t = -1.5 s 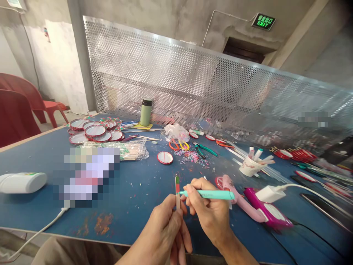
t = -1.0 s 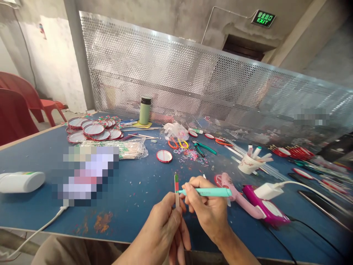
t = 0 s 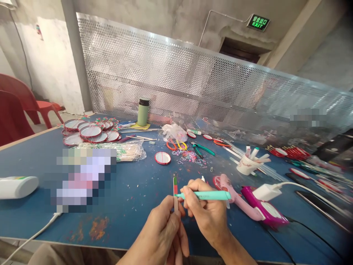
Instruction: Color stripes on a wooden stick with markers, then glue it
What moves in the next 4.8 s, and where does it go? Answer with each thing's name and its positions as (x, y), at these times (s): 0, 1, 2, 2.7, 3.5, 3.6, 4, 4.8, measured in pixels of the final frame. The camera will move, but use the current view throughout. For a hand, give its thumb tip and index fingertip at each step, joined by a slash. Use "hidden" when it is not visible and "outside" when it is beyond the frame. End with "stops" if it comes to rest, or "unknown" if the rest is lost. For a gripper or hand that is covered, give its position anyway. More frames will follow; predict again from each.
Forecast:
wooden stick with colored stripes: (176, 203) (176, 203) (176, 204) (176, 204) (176, 205) (176, 204) (178, 207) (182, 212)
teal marker: (205, 195) (205, 195) (205, 195) (207, 195) (206, 196) (208, 197) (223, 225) (220, 225)
left hand: (187, 203)/(184, 217) (186, 204)/(183, 217) (187, 206)/(184, 218) (186, 206)/(183, 219) (187, 206)/(183, 219) (187, 206)/(184, 217) (191, 207)/(187, 218) (194, 212)/(190, 231)
right hand: (185, 186)/(187, 203) (187, 186)/(187, 202) (187, 186)/(188, 203) (188, 185)/(189, 202) (188, 186)/(188, 202) (189, 187)/(188, 200) (204, 208)/(197, 202) (200, 205)/(194, 210)

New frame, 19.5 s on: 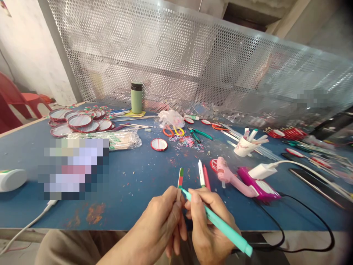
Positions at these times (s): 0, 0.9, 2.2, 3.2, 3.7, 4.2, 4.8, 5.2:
wooden stick with colored stripes: (179, 195) (179, 195) (170, 187) (171, 189) stops
teal marker: (216, 220) (215, 220) (210, 195) (200, 208) (200, 209) (202, 209) (203, 210) (205, 210)
left hand: (188, 194)/(183, 213) (189, 195)/(183, 213) (178, 188)/(180, 200) (182, 188)/(176, 204) (182, 188)/(177, 205) (181, 188)/(176, 205) (181, 189)/(177, 207) (181, 189)/(179, 207)
right hand: (194, 194)/(188, 199) (195, 194)/(188, 200) (193, 187)/(189, 184) (187, 196)/(179, 190) (186, 196)/(179, 191) (188, 195)/(180, 191) (189, 196)/(182, 192) (191, 195)/(184, 192)

